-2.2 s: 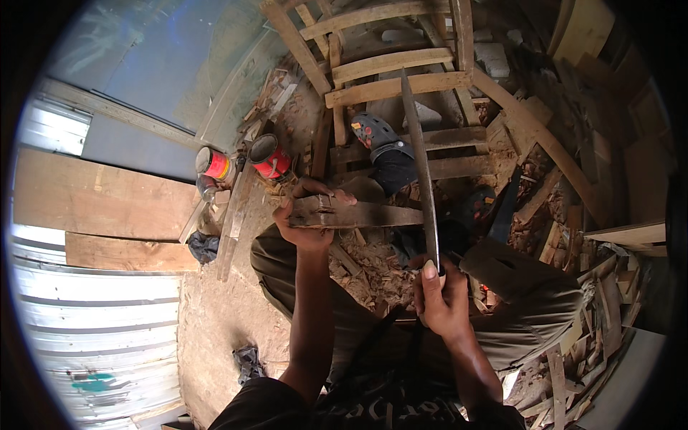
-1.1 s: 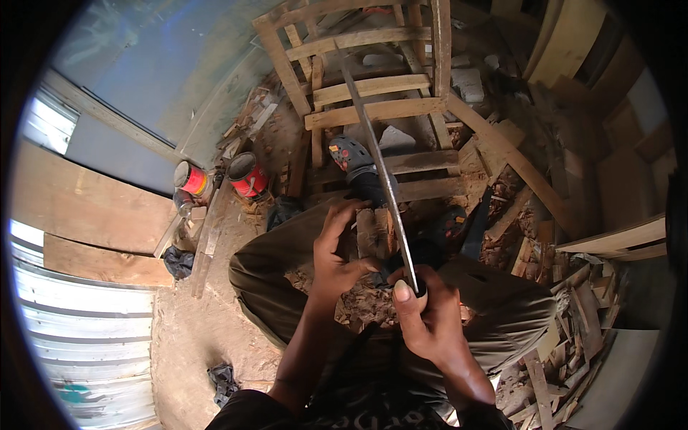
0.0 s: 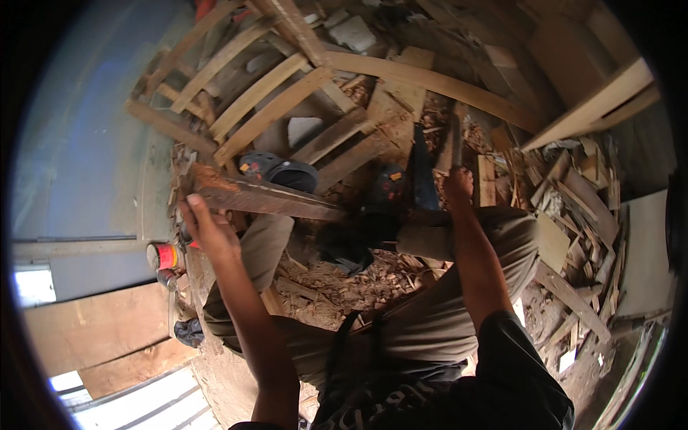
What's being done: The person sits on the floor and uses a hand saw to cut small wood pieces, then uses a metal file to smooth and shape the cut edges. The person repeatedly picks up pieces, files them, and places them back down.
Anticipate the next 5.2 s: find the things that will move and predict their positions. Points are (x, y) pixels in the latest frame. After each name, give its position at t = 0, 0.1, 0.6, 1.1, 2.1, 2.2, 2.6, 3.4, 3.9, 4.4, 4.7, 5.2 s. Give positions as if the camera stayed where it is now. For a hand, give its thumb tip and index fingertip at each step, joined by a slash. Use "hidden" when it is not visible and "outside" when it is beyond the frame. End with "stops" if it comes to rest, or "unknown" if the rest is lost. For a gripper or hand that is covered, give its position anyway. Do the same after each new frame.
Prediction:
dark wooden beam with notched end: (263, 198) (270, 195) (277, 186) (285, 199) (235, 202) (214, 203) (167, 205) (337, 114) (319, 149) stops
long metal machete blade: (455, 140) (458, 142) (462, 157) stops
hand saw with orange handle: (424, 181) (424, 181) (423, 175) (422, 177) (424, 173) (422, 170) (407, 154) (444, 120) (411, 103) (392, 113) (391, 111) (413, 147)
left hand: (191, 195)/(184, 187) (192, 195)/(188, 184) (203, 177)/(197, 164) (201, 226)/(228, 172) (218, 201)/(201, 187) (186, 201)/(172, 187) (142, 232)/(140, 185) (382, 73)/(366, 71) (367, 110)/(353, 104) (374, 123)/(355, 105) stops
right hand: (452, 173)/(461, 169) (443, 177)/(452, 171) (418, 208)/(422, 205) (435, 188)/(449, 178) (411, 220)/(407, 208) (413, 218)/(409, 203) (411, 202)/(416, 187) (443, 143)/(444, 149) (422, 151)/(427, 153) (411, 157)/(417, 156) (418, 160)/(420, 160) (446, 199)/(449, 203)

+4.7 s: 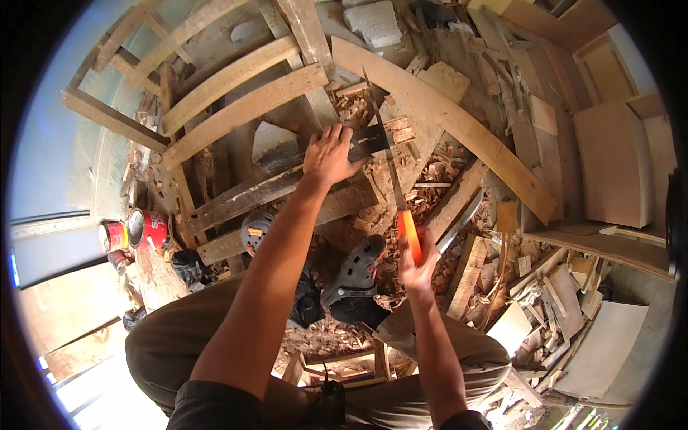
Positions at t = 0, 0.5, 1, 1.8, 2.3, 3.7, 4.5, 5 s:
hand saw with orange handle: (394, 181) (408, 228) (401, 198) (397, 180) (383, 122) (406, 210) (389, 130) (387, 123)
left hand: (362, 161)/(345, 132) (362, 161)/(346, 134) (365, 162)/(348, 136) (362, 165)/(349, 137) (368, 162)/(349, 134) (359, 127)/(317, 129) (356, 135)/(317, 132) (353, 133)/(317, 130)
right hand: (407, 242)/(408, 239) (422, 290)/(425, 290) (409, 262)/(415, 260) (406, 242)/(407, 238) (386, 188)/(399, 184) (412, 275)/(414, 283) (403, 212)/(403, 215) (402, 211)/(402, 210)

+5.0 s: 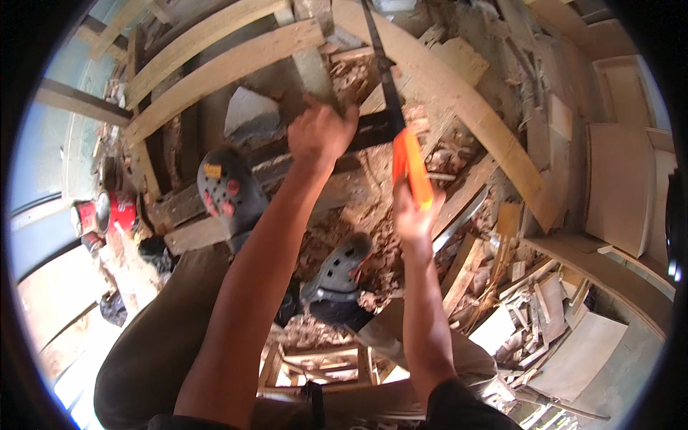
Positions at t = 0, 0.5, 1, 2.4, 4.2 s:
hand saw with orange handle: (391, 99) (393, 92) (400, 119) (395, 103) (409, 216)
right hand: (399, 204)/(399, 203) (402, 203)/(403, 203) (406, 220)/(407, 228) (392, 191)/(394, 196) (408, 284)/(406, 281)

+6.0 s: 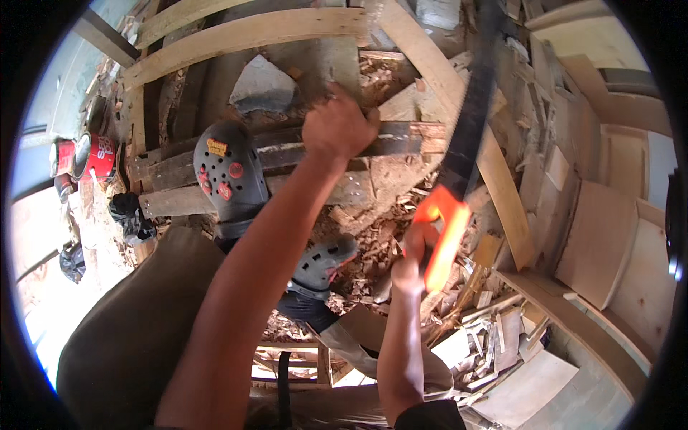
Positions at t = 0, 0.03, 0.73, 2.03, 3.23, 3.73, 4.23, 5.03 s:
dark wooden beam with notched end: (277, 148) (279, 148) (274, 134) (283, 131) (288, 137) (286, 135) (285, 132) (287, 138)
hand saw with orange handle: (466, 145) (482, 158) (468, 269) (392, 250) (398, 206) (394, 212) (395, 183) (416, 129)
left hand: (370, 110)/(328, 89) (370, 109)/(328, 89) (369, 138)/(377, 91) (375, 141)/(377, 100) (384, 83)/(344, 60) (378, 84)/(341, 59) (379, 85)/(344, 56) (378, 93)/(347, 62)
right hand: (418, 227)/(413, 230) (425, 245)/(420, 247) (426, 323)/(421, 327) (365, 319)/(366, 316) (379, 279)/(384, 271) (376, 285)/(376, 283) (377, 262)/(376, 261) (397, 228)/(396, 221)

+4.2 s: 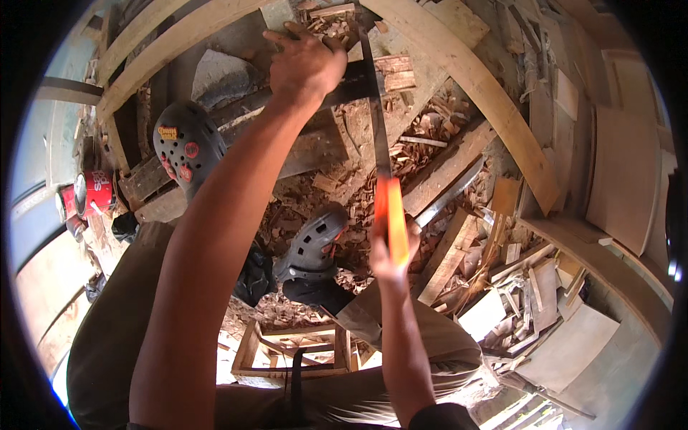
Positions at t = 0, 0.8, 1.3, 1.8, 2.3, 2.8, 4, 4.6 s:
dark wooden beam with notched end: (245, 116) (250, 121) stops
hand saw with orange handle: (380, 140) (386, 74) (387, 52) (400, 63) (413, 164) (402, 136) (381, 81) (401, 195)
left hand: (329, 39)/(285, 24) (331, 48)/(291, 29) (328, 55)/(290, 29) (325, 47)/(290, 28) (327, 38)/(289, 24) (325, 45)/(282, 20) (319, 41)/(282, 17) (318, 45)/(284, 17)
right hand: (377, 232)/(376, 231) (389, 188)/(388, 181) (379, 189)/(382, 173) (375, 182)/(386, 160) (396, 198)/(401, 183) (395, 222)/(400, 212) (386, 199)/(382, 192) (391, 213)/(389, 197)

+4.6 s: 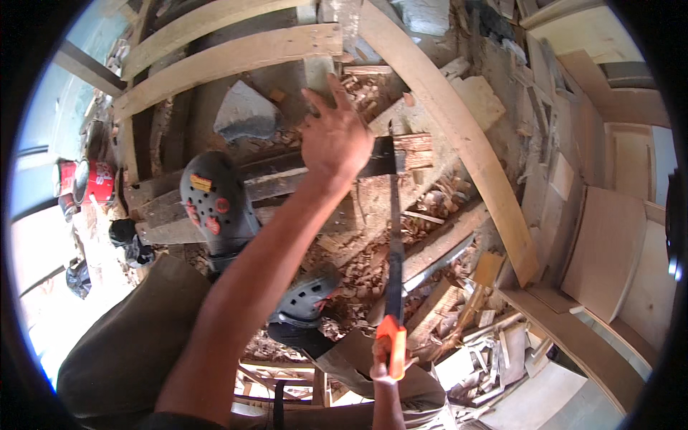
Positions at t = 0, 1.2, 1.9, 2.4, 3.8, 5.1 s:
dark wooden beam with notched end: (274, 177) (274, 157) (145, 117) hidden (103, 426) (104, 426)
hand saw with orange handle: (396, 263) (420, 346) (432, 348) (439, 367) (413, 408) (366, 388)
left hand: (351, 112)/(325, 74) (368, 156)/(373, 110) outside unknown
right hand: (384, 278)/(385, 263) (377, 401)/(375, 404) (392, 400)/(390, 401) (399, 402)/(400, 402) (384, 421)/(389, 422) (353, 409)/(353, 411)

